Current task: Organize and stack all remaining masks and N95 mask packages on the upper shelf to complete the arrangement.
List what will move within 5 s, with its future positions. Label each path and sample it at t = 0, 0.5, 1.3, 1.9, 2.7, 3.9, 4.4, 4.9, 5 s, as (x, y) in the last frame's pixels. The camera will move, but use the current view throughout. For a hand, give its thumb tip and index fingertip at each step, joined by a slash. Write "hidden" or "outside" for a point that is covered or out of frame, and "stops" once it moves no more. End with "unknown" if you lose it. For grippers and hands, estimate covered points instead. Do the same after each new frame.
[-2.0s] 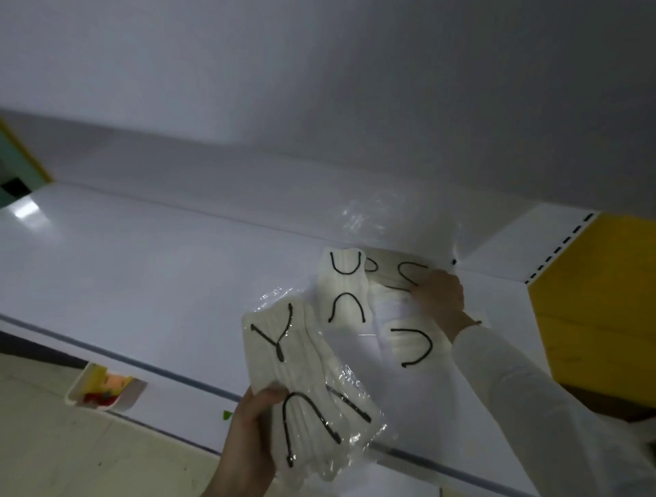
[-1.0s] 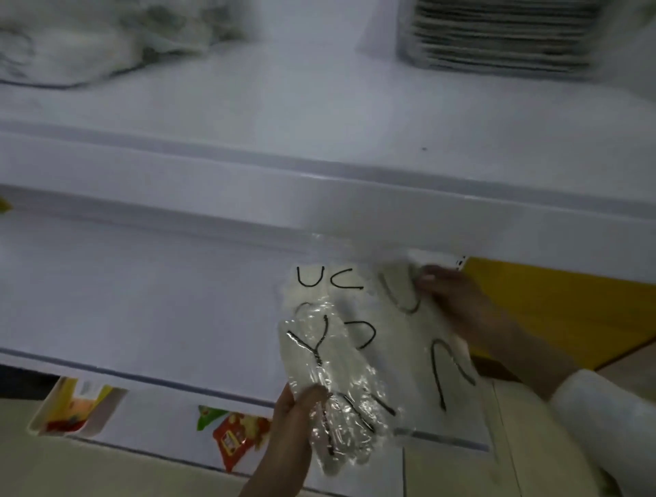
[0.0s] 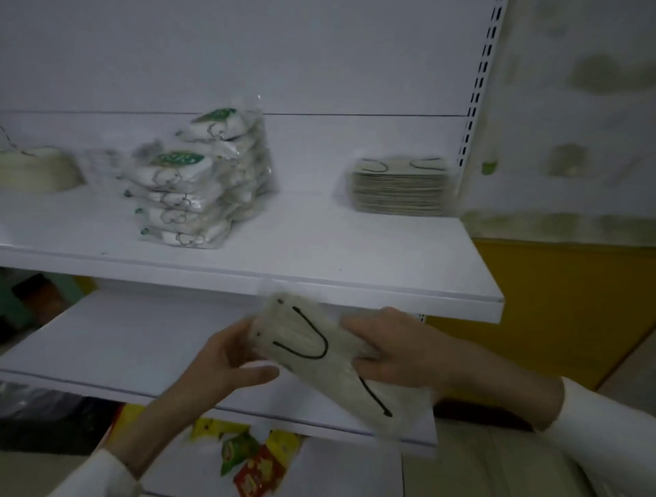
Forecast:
bunch of wrapped grey masks: (336, 366) (358, 190) (371, 208) (370, 228) (381, 207) hidden hidden hidden hidden
wrapped grey mask with black loops: (336, 364) (358, 189) (371, 209) (371, 229) (381, 208) (399, 161) stops
left hand: (286, 379)/(283, 329) (326, 188)/(321, 168) (328, 209)/(326, 193) (324, 224)/(321, 218) (328, 209)/(329, 197) (357, 158)/(361, 157) (349, 159)/(351, 149) (338, 178)/(337, 171) (335, 195)/(334, 191)
right hand: (347, 355)/(351, 345) (398, 185)/(388, 150) (433, 170)/(424, 180) (428, 189)/(435, 205) (440, 222)/(445, 220) (441, 159)/(449, 163) (446, 147)/(465, 140) (419, 163)/(421, 151) (406, 187)/(405, 173)

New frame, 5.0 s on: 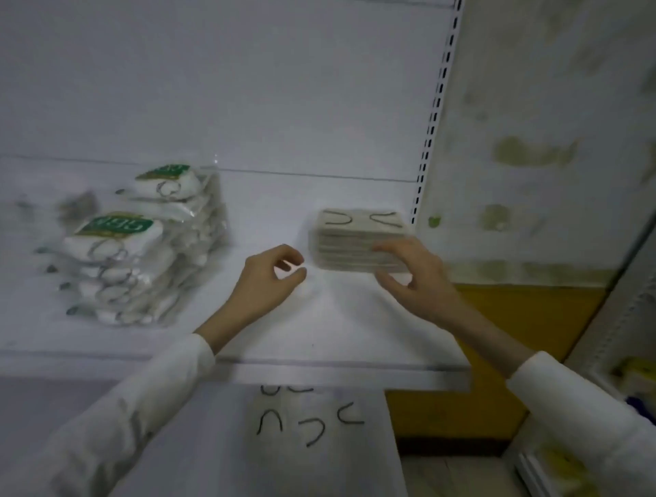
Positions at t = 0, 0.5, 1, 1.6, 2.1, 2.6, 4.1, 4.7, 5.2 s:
wrapped cream mask with black loops: (331, 422) (331, 422) (325, 421) (315, 448) (273, 458) (208, 467) (199, 469) hidden hidden
wrapped cream mask with black loops: (270, 405) (270, 405) (270, 405) (270, 405) (270, 405) (265, 405) (252, 421) (228, 440) (288, 443)
left hand: (304, 269)/(303, 265) (252, 490)/(254, 490) outside outside (270, 470)/(272, 464) (197, 478)/(201, 464) (190, 480)/(190, 467) (230, 449)/(221, 436) (226, 488)/(221, 431)
right hand: (377, 266)/(373, 248) (322, 494)/(315, 493) (322, 432)/(347, 425) (317, 451)/(335, 425) (283, 460)/(284, 448) (275, 425)/(281, 414) (270, 438)/(273, 438) (263, 452)/(284, 419) (346, 431)/(348, 432)

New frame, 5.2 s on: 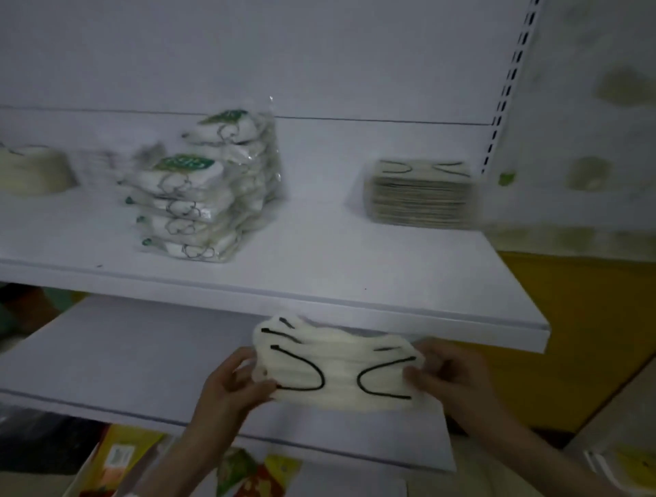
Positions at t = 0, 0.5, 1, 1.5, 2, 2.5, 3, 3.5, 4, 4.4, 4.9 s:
wrapped cream mask with black loops: (339, 373) (404, 243) (402, 251) (183, 228) outside outside outside (4, 141) (4, 145) outside outside
left hand: (280, 401)/(275, 358) (344, 243)/(335, 243) (326, 241)/(335, 253) (72, 247)/(86, 236) outside outside outside outside outside outside (18, 159)/(18, 160)
right hand: (399, 373)/(403, 369) (462, 242)/(469, 216) (460, 266)/(461, 248) (280, 216)/(276, 210) outside outside (25, 121)/(32, 108) (44, 144)/(42, 143) (35, 145)/(38, 143) (22, 134)/(30, 127) outside/(12, 150)

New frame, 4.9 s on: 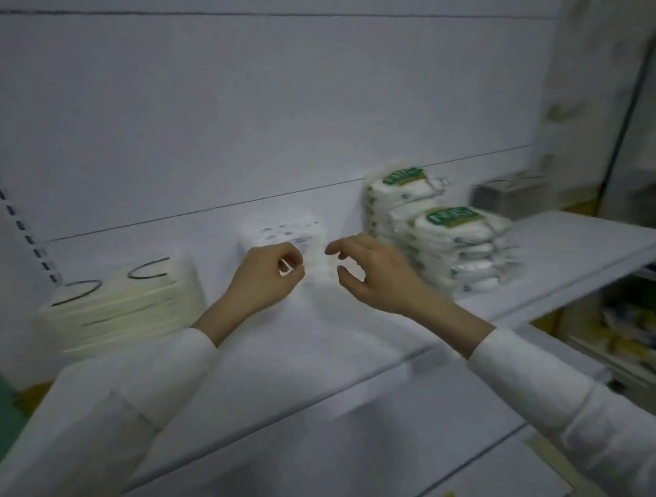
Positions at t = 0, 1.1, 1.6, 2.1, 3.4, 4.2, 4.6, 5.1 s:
small white patterned masks: (483, 337) (483, 337) (483, 337) (479, 338) outside (608, 224) (622, 225) (584, 346)
left hand: (301, 267)/(304, 267) (558, 351)/(554, 349) (517, 366)/(512, 366) (491, 372)/(492, 369) (642, 317)/(628, 333) (555, 246)/(566, 243) (564, 258)/(571, 249) (520, 426)/(514, 409)
right hand: (340, 266)/(328, 254) (631, 333)/(622, 323) (562, 333)/(554, 329) (484, 328)/(494, 327) (653, 316)/outside (598, 225)/(615, 223) (606, 220)/(610, 212) (549, 304)/(557, 294)

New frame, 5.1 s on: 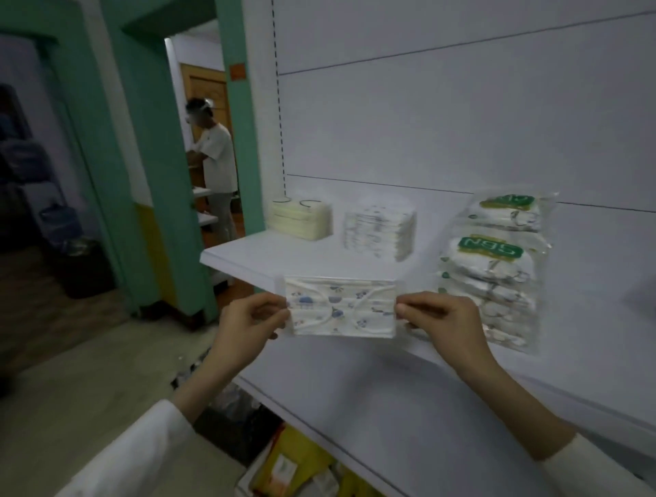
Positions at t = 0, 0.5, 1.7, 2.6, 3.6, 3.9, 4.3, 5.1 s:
small white patterned masks: (340, 307) (314, 254) (370, 204) (354, 197) hidden hidden hidden hidden
left hand: (287, 313)/(291, 305) (285, 254)/(286, 249) (352, 202)/(356, 205) (271, 193)/(273, 194) (280, 203)/(281, 211) (273, 197)/(275, 205) (271, 215)/(279, 203) (274, 212)/(276, 212)
right hand: (397, 308)/(395, 298) (360, 264)/(360, 259) (407, 208)/(407, 209) (309, 192)/(305, 190) (309, 207)/(313, 217) (300, 206)/(306, 214) (294, 224)/(318, 205) (287, 213)/(311, 208)

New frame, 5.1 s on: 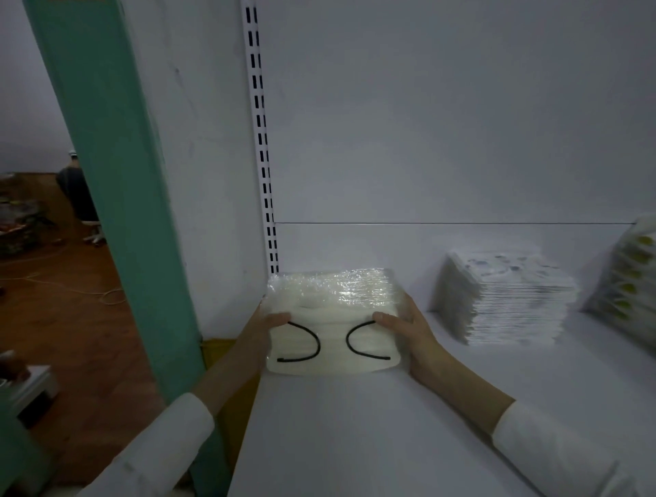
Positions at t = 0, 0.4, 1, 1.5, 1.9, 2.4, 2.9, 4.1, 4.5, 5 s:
left hand: (301, 314)/(297, 309) (273, 275)/(297, 287) (267, 272)/(296, 287) (273, 280)/(301, 292) (290, 295)/(301, 300) (293, 293)/(306, 299) (275, 296)/(265, 272) (494, 293)/(483, 280) (486, 257)/(479, 284) (484, 283)/(483, 298)
right hand: (372, 320)/(376, 286) (389, 274)/(363, 289) (402, 280)/(377, 292) (404, 287)/(376, 300) (396, 288)/(370, 303) (383, 286)/(380, 290) (395, 295)/(415, 261) (622, 286)/(600, 281) (555, 253)/(544, 271) (545, 278)/(538, 303)

